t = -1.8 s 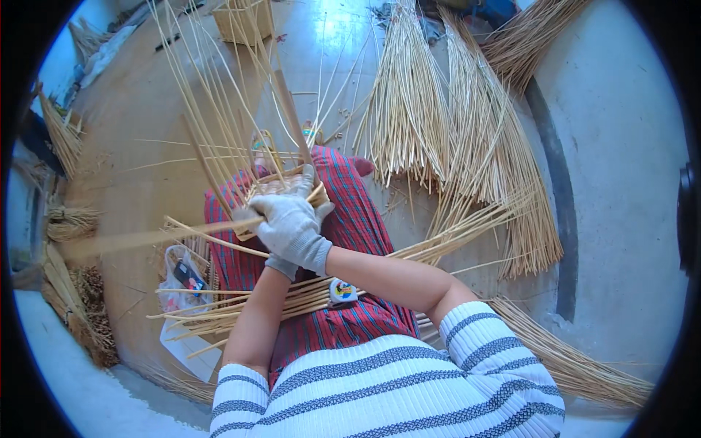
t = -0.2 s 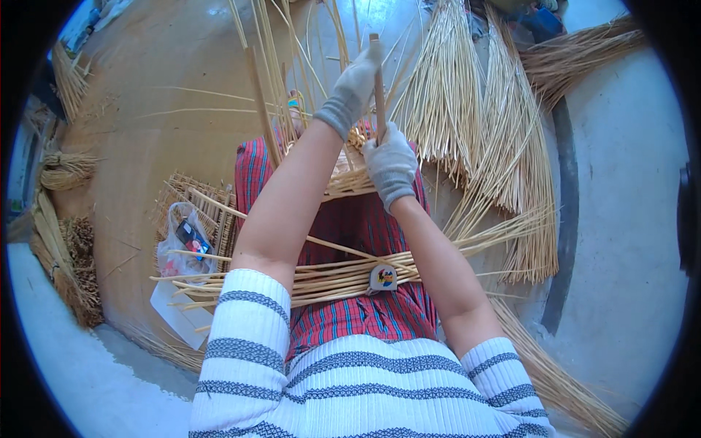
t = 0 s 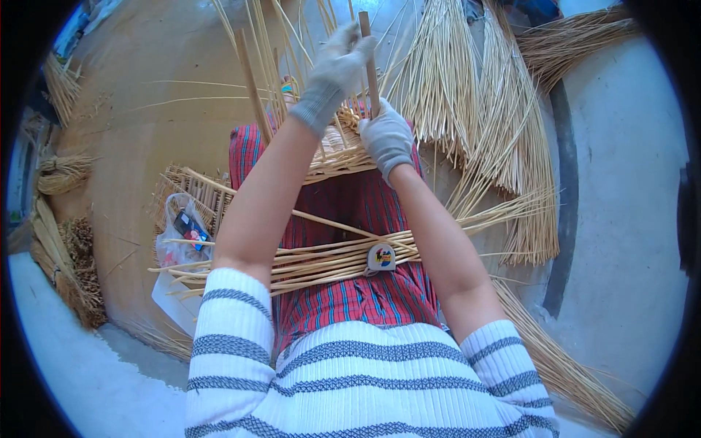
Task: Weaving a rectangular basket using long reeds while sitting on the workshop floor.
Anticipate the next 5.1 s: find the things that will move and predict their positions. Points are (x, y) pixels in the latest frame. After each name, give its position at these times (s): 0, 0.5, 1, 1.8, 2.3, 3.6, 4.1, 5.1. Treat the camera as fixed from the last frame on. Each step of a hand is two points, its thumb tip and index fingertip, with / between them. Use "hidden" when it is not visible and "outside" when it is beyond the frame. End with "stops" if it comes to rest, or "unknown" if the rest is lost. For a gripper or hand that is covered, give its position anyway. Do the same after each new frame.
rectangular woven basket: (334, 148) (315, 155) (320, 148) (323, 145) (311, 152) (325, 146) (324, 148) (313, 150)
long pale reed: (323, 221) (319, 213) (425, 142) (453, 147) (279, 42) (452, 111) stops
left hand: (377, 38)/(365, 31) (271, 218)/(265, 211) (295, 194)/(290, 174) (338, 170)/(334, 166) (324, 154)/(329, 159) (280, 157)/(274, 145) (297, 149)/(288, 146) (326, 192)/(315, 161)
right hand: (364, 119)/(371, 111) (355, 211)/(352, 186) (431, 140)/(426, 136) (418, 148)/(416, 146) (298, 93)/(293, 60) (369, 170)/(376, 168) (337, 194)/(337, 171) (320, 129)/(322, 115)

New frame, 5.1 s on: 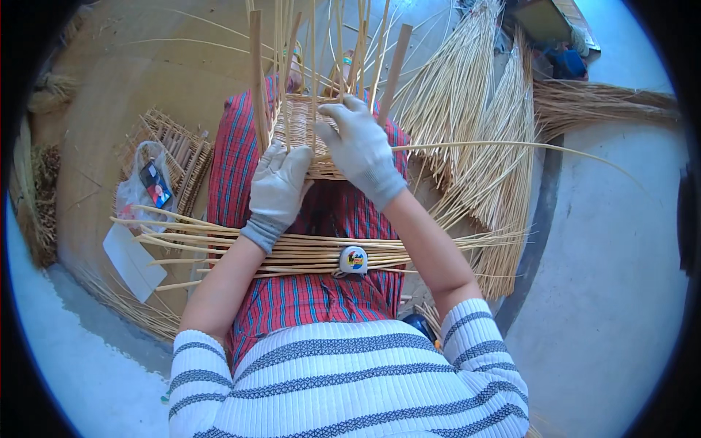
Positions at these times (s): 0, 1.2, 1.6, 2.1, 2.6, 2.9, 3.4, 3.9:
long pale reed: (476, 142) (476, 142) (476, 142) (476, 142) (476, 142) (471, 162) (490, 157) (384, 44)
long pale reed: hidden (382, 163) (435, 179) (448, 169) (310, 32) (485, 151) stops
left hand: (311, 183)/(309, 148) (229, 182)/(225, 176) (265, 179)/(262, 162) (266, 170)/(260, 148) (310, 150)/(308, 159) (304, 149)/(303, 157) (303, 139)/(295, 135) (351, 148)/(340, 158)
right hand: (328, 118)/(334, 103) (379, 189)/(387, 183) (419, 174)/(417, 167) (417, 167)/(417, 163) (329, 71)/(328, 48) (372, 128)/(372, 116) (400, 153)/(401, 149) (380, 84)/(388, 53)

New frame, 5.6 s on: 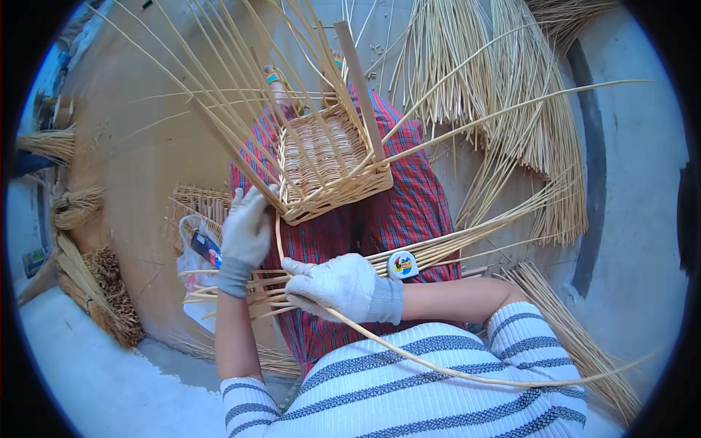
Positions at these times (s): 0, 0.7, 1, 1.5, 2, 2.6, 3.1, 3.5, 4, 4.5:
rectangular woven basket: (326, 162) (311, 163) (321, 162) (313, 162) (322, 160) (322, 161) (324, 156) (319, 163) (322, 161) (320, 170)
long pale reed: (411, 357) (453, 171) (476, 158) (251, 70) (332, 91) (471, 156) (421, 156) (517, 128) stops
left hand: (274, 211)/(266, 182) (236, 189)/(278, 187) (311, 211)/(292, 190) (309, 196)/(293, 191) (303, 184)/(292, 188) (333, 179)/(333, 180) (330, 168)/(328, 171) (235, 176)/(230, 165) (333, 198)/(315, 137) (339, 198)/(318, 162)
right hand: (295, 304)/(297, 294) (361, 186)/(373, 185) (358, 181)/(369, 177) (328, 193)/(314, 181) (367, 157)/(364, 146) (401, 155)/(407, 147) (388, 146)/(385, 117) (367, 196)/(358, 172) (341, 171)/(329, 141) (281, 149)/(295, 150)

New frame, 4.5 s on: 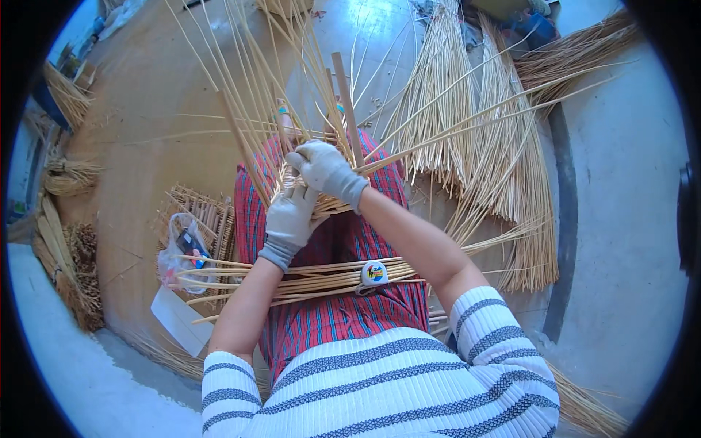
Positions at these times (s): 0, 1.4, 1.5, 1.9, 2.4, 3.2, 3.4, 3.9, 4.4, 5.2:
rectangular woven basket: (312, 186) (315, 144) (317, 149) (309, 188) (309, 187) (309, 188) (309, 188) (309, 188) (301, 189) (303, 189)
long pale reed: hidden hidden hidden hidden hidden (352, 257) (366, 222) (458, 185) (456, 161) (416, 162)
left hand: (324, 213)/(312, 178) (166, 146)/(173, 130) (184, 166)/(187, 158) (231, 186)/(232, 181) (188, 189)/(220, 194) (293, 257)/(286, 253) (309, 247)/(302, 245) (336, 222)/(330, 216) (367, 185)/(353, 170) (357, 186)/(347, 169)
right hand: (286, 159)/(296, 165) (450, 146)/(487, 67) (410, 167)/(441, 107) (372, 217)/(378, 179) (351, 212)/(374, 179) (374, 285)/(380, 279) (371, 277)/(373, 268) (461, 184)/(458, 179) (448, 160)/(446, 159) (448, 152)/(431, 146)

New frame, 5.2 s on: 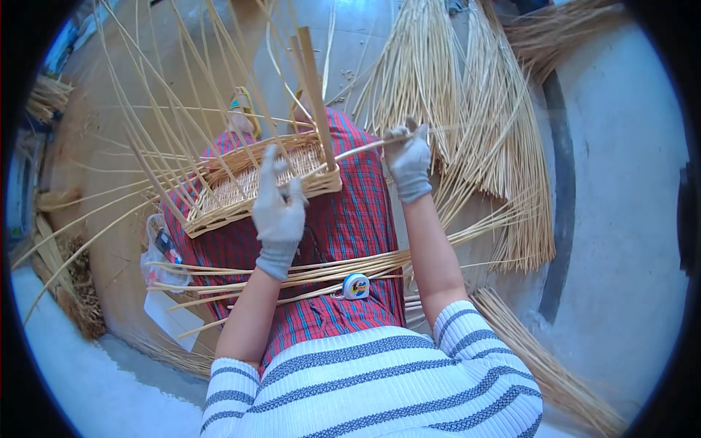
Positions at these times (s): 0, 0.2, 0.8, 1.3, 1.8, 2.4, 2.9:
rectangular woven basket: (257, 184) (258, 183) (256, 185) (262, 175) (244, 181) (252, 176) (245, 174)
long pale reed: (389, 140) (402, 127) (414, 120) (429, 127) (322, 183) (124, 212) (274, 26)
left hand: (310, 178)/(299, 159) (338, 185)/(324, 140) (331, 187)/(338, 160) (337, 186)/(331, 143) (329, 184)/(321, 143) (261, 161)/(282, 168) (299, 60)/(309, 65)
right hand: (425, 128)/(406, 122) (422, 122)/(401, 110) (322, 80)/(308, 115) (399, 118)/(386, 116) (327, 195)/(325, 195) (314, 180)/(327, 138) (316, 143)/(330, 133)

